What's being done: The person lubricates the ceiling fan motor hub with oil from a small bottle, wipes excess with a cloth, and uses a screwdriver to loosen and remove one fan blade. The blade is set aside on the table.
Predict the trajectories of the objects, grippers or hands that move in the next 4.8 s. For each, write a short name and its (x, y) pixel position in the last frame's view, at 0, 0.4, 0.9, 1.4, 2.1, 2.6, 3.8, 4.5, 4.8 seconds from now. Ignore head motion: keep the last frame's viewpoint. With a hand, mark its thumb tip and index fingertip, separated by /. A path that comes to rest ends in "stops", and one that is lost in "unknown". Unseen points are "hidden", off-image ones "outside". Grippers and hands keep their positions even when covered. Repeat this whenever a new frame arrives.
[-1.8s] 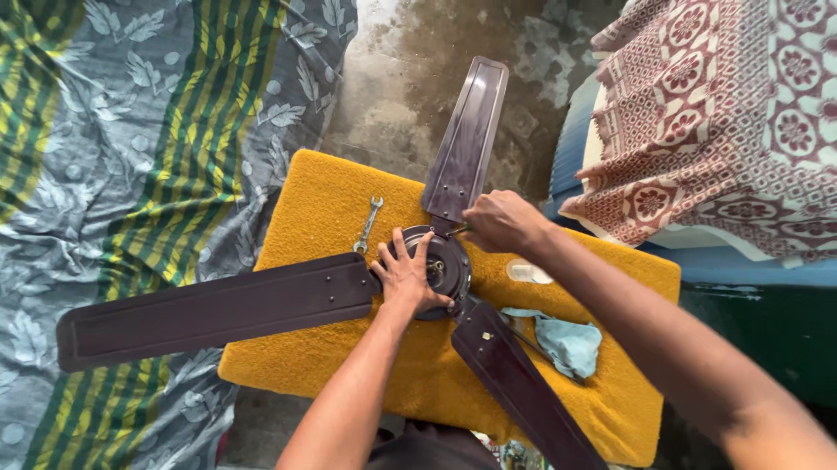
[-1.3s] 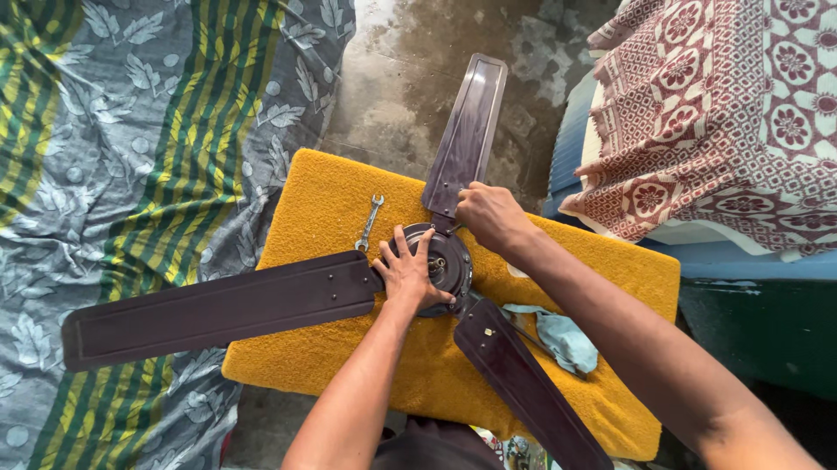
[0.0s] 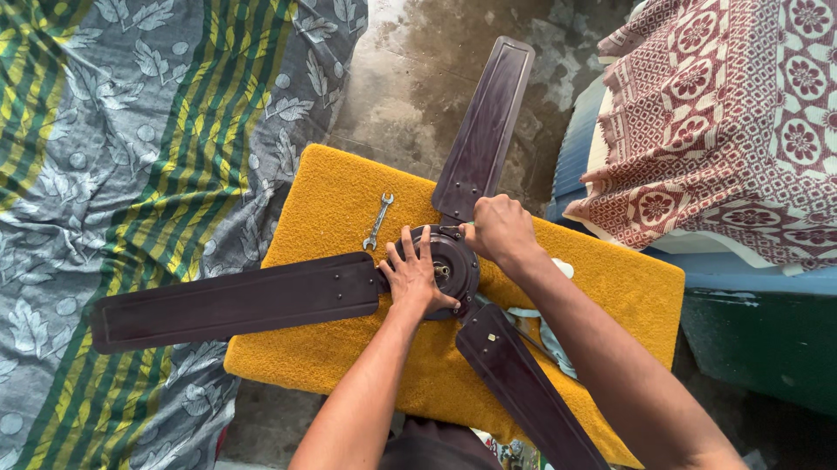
green-handled screwdriver: (463, 231) (460, 233) (460, 231) (461, 230) (451, 219) (458, 224) (431, 302) (413, 296) (404, 297)
left hand: (455, 308)/(425, 226) (454, 309)/(425, 227) (455, 308)/(425, 227) (456, 309)/(425, 227) (456, 307)/(429, 229) (453, 309)/(430, 230) (374, 322)/(363, 241) (370, 318)/(358, 241) (367, 316)/(358, 243)
right hand: (462, 230)/(484, 225) (459, 230)/(482, 223) (459, 227)/(483, 220) (458, 228)/(481, 220) (465, 218)/(467, 215) (459, 228)/(477, 222) (426, 303)/(436, 296) (410, 299)/(423, 295) (403, 304)/(415, 304)

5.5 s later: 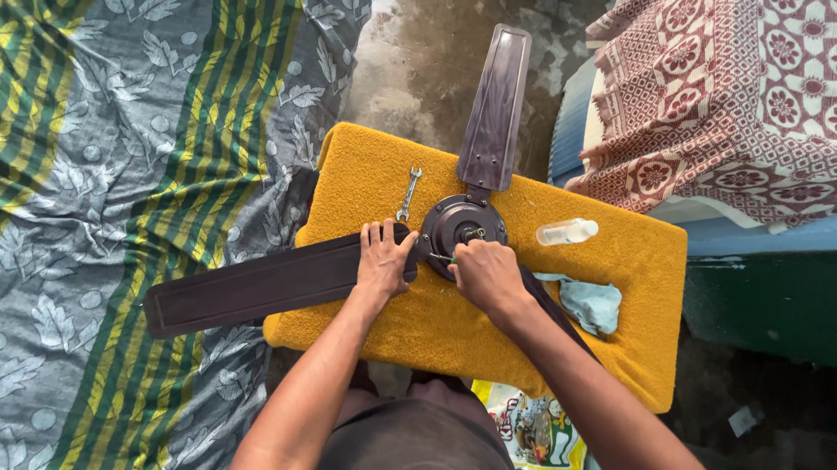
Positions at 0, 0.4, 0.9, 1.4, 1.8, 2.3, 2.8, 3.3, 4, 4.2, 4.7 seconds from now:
green-handled screwdriver: (451, 260) (451, 248) (445, 243) (437, 238) (436, 243) (444, 240) (447, 243) (453, 237) (505, 198) stops
left hand: (401, 287)/(417, 232) (401, 286)/(416, 233) (401, 287)/(416, 233) (398, 288)/(417, 232) (399, 290)/(417, 236) (399, 289)/(417, 234) (402, 291)/(417, 234) (400, 288)/(418, 232) (469, 273)/(438, 207) stops
right hand: (449, 265)/(464, 262) (450, 248)/(463, 244) (447, 241)/(465, 244) (445, 241)/(454, 242) (441, 249)/(456, 246) (461, 244)/(467, 246) (452, 243)/(464, 241) (450, 248)/(465, 239) (505, 202)/(504, 192) stops

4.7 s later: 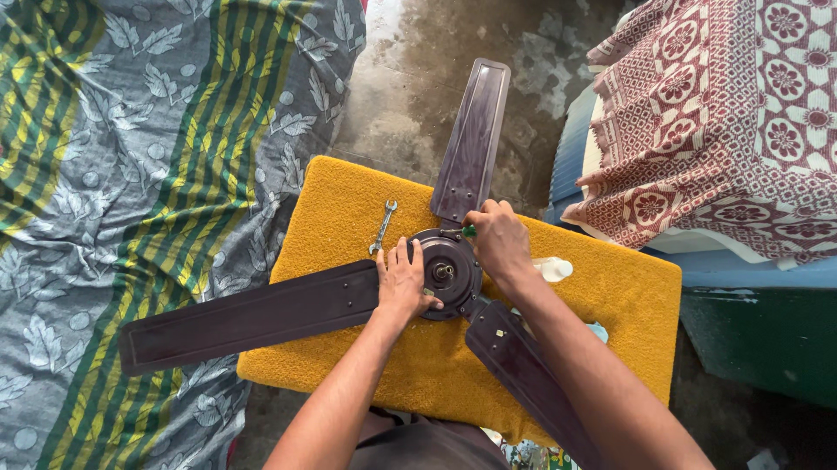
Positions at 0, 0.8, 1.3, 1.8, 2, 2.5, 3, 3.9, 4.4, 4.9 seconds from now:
green-handled screwdriver: (466, 231) (458, 232) (463, 233) (450, 225) (454, 226) (452, 230) (453, 227) (497, 309) stops
left hand: (440, 309)/(413, 240) (440, 308)/(413, 239) (438, 306)/(414, 239) (438, 307)/(417, 238) (438, 307)/(417, 237) (435, 308)/(414, 238) (436, 307)/(416, 238) (431, 313)/(434, 237) stops
right hand: (474, 236)/(467, 225) (460, 236)/(471, 231) (465, 238)/(479, 234) (460, 231)/(462, 212) (464, 225)/(472, 227) (469, 232)/(473, 229) (465, 225)/(475, 231) (496, 311)/(507, 306) (491, 310)/(504, 309) (504, 310)/(500, 311)

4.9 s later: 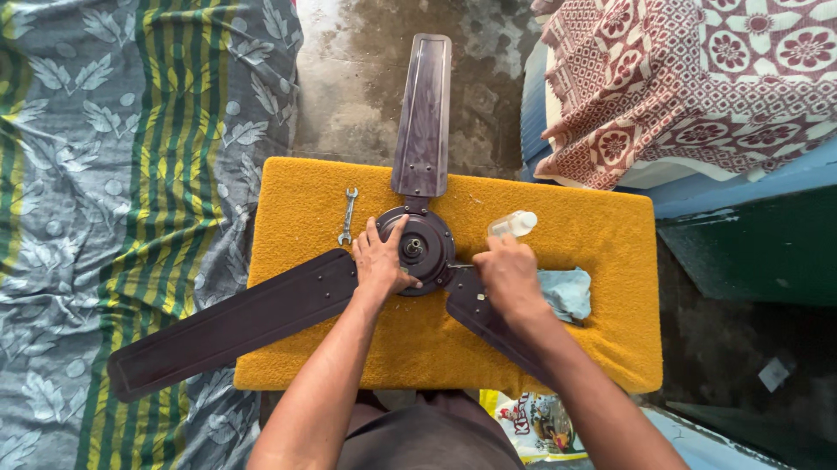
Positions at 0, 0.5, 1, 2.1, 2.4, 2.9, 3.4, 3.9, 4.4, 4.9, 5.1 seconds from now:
green-handled screwdriver: (473, 266) (517, 276) hidden hidden hidden hidden hidden hidden hidden hidden hidden
dark brown fan blade with small sticker: (515, 342) (515, 342) (567, 347) (572, 345) (584, 348) (591, 355) (595, 351) (600, 348) (607, 344) stops
left hand: (417, 288)/(404, 215) (420, 282)/(401, 220) (456, 300)/(452, 300) (458, 298)/(458, 300) (458, 296)/(451, 300) (449, 290)/(446, 285) (439, 283)/(444, 270) (438, 285)/(436, 278) (450, 282)/(443, 291) stops
right hand: (485, 269)/(481, 271) (528, 294)/(519, 284) (457, 279)/(466, 260) (456, 274)/(465, 271) (468, 275)/(464, 256) (483, 341)/(494, 269) (481, 336)/(489, 266) stops

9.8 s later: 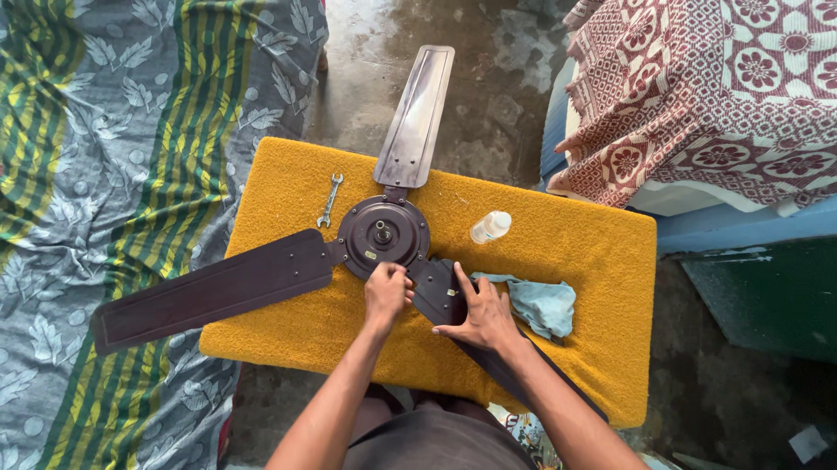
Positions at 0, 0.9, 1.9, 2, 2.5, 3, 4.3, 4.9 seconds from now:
left hand: (398, 269)/(404, 274) (426, 295)/(430, 310) (426, 291)/(432, 309) (426, 291)/(430, 311) (425, 291)/(430, 309) (425, 290)/(421, 309) (398, 272)/(391, 267) (402, 274)/(391, 266)
right hand: (438, 335)/(458, 263) (416, 265)/(424, 262) (414, 264)/(426, 258) (415, 261)/(422, 257) (416, 261)/(423, 256) (414, 263)/(425, 254) (403, 259)/(414, 253) (403, 263)/(414, 262)

